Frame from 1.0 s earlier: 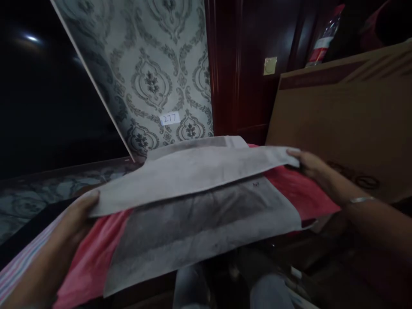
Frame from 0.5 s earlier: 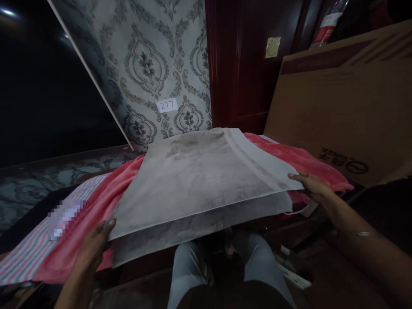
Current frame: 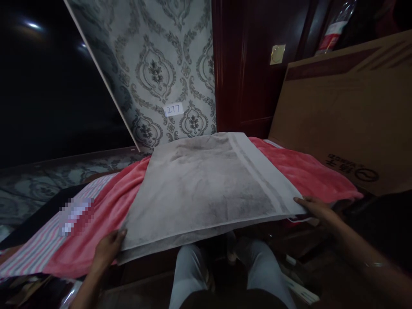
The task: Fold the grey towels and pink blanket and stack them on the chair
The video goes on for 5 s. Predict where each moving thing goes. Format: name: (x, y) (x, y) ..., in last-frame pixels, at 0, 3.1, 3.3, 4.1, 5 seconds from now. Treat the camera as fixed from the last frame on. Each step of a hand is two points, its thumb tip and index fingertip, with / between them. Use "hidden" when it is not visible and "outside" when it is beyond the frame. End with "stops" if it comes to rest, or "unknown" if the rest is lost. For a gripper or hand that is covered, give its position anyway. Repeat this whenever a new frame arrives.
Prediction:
grey towel with pale band: (206, 187) (207, 189) (206, 187) (206, 175) (203, 176)
left hand: (125, 229)/(124, 239) (152, 166)/(149, 172) (151, 166)/(150, 171) (173, 153)/(172, 146) (197, 153)/(197, 151)

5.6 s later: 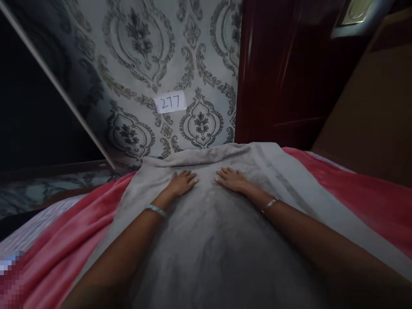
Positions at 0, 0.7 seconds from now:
left hand: (195, 183)/(196, 176) (132, 308)/(139, 266)
right hand: (218, 180)/(218, 173) (311, 280)/(294, 244)

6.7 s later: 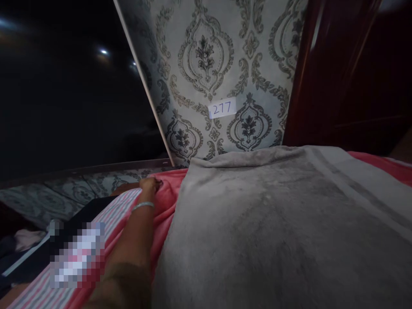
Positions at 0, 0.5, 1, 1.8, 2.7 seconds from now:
pink fleece blanket: hidden (162, 207) (132, 228) stops

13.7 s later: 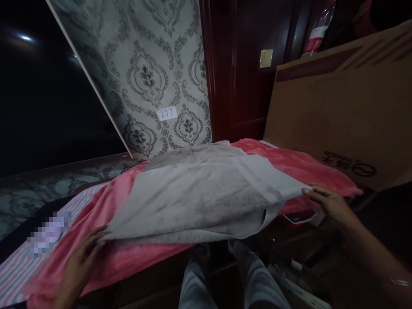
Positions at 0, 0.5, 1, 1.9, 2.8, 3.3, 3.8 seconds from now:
grey towel with pale band: (203, 197) (204, 180) (192, 177) (201, 184) (197, 183) (189, 188) (188, 184)
right hand: (301, 191)/(302, 190) (377, 116)/(359, 123) (254, 128)/(255, 120) (262, 190)/(258, 184) (272, 187)/(262, 186) (273, 199)/(266, 194) (301, 196)/(296, 195)

